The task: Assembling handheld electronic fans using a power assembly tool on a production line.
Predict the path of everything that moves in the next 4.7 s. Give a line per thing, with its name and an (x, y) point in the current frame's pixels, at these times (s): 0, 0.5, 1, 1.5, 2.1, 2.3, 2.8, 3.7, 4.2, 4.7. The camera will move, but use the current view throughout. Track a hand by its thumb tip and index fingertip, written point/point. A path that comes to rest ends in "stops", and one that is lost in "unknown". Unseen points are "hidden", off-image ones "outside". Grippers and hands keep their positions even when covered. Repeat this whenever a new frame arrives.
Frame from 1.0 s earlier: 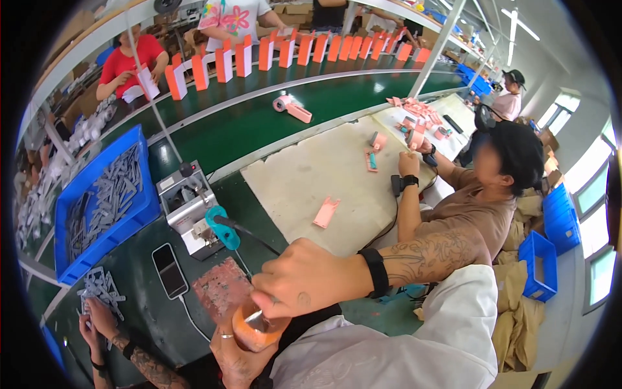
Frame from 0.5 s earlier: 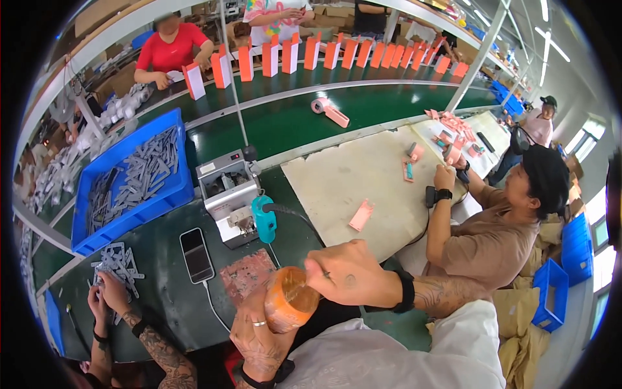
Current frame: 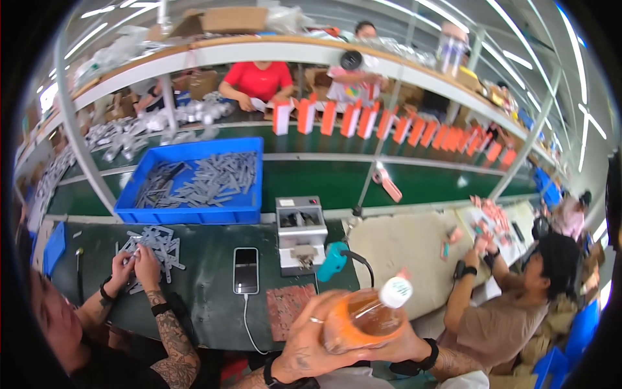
orange translucent drink bottle: (363, 319) (429, 47) (340, 14) hidden hidden hidden hidden (296, 11) (296, 11) hidden
teal electric screwdriver: (332, 262) (332, 262) (332, 262) (332, 262) (333, 258) (334, 266) (388, 280) (397, 287) (378, 283) (396, 276)
pink handheld fan: (387, 182) (387, 182) (387, 182) (387, 182) (387, 182) (387, 182) (387, 182) (351, 173) (376, 178) (325, 293)
left hand: (367, 349)/(345, 295) (230, 313)/(227, 309) (227, 313)/(223, 310) (225, 315)/(225, 315) (224, 315)/(224, 314) (223, 312)/(223, 310) (362, 185)/(352, 184) (348, 183)/(341, 175) (361, 191)/(352, 184) (319, 305)/(317, 298)
right hand: (355, 356)/(365, 293) (430, 48)/(441, 36) (326, 20)/(360, 19) (467, 164)/(438, 153) (317, 276)/(330, 257) (319, 277)/(322, 266) (388, 284)/(369, 278) (389, 300)/(384, 281) (361, 295)/(368, 276) (406, 279)/(384, 267)

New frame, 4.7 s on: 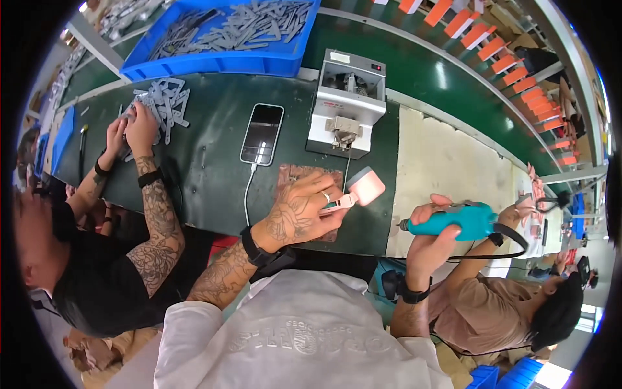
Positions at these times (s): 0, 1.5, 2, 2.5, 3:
teal electric screwdriver: (453, 223) (406, 149) (398, 159) (392, 161) (401, 110)
left hand: (341, 207)/(342, 197) (337, 194)/(336, 189) stops
right hand: (460, 231)/(437, 194) (402, 147)/(378, 149) (386, 162)/(372, 160) (372, 165)/(367, 163) (393, 106)/(374, 115)

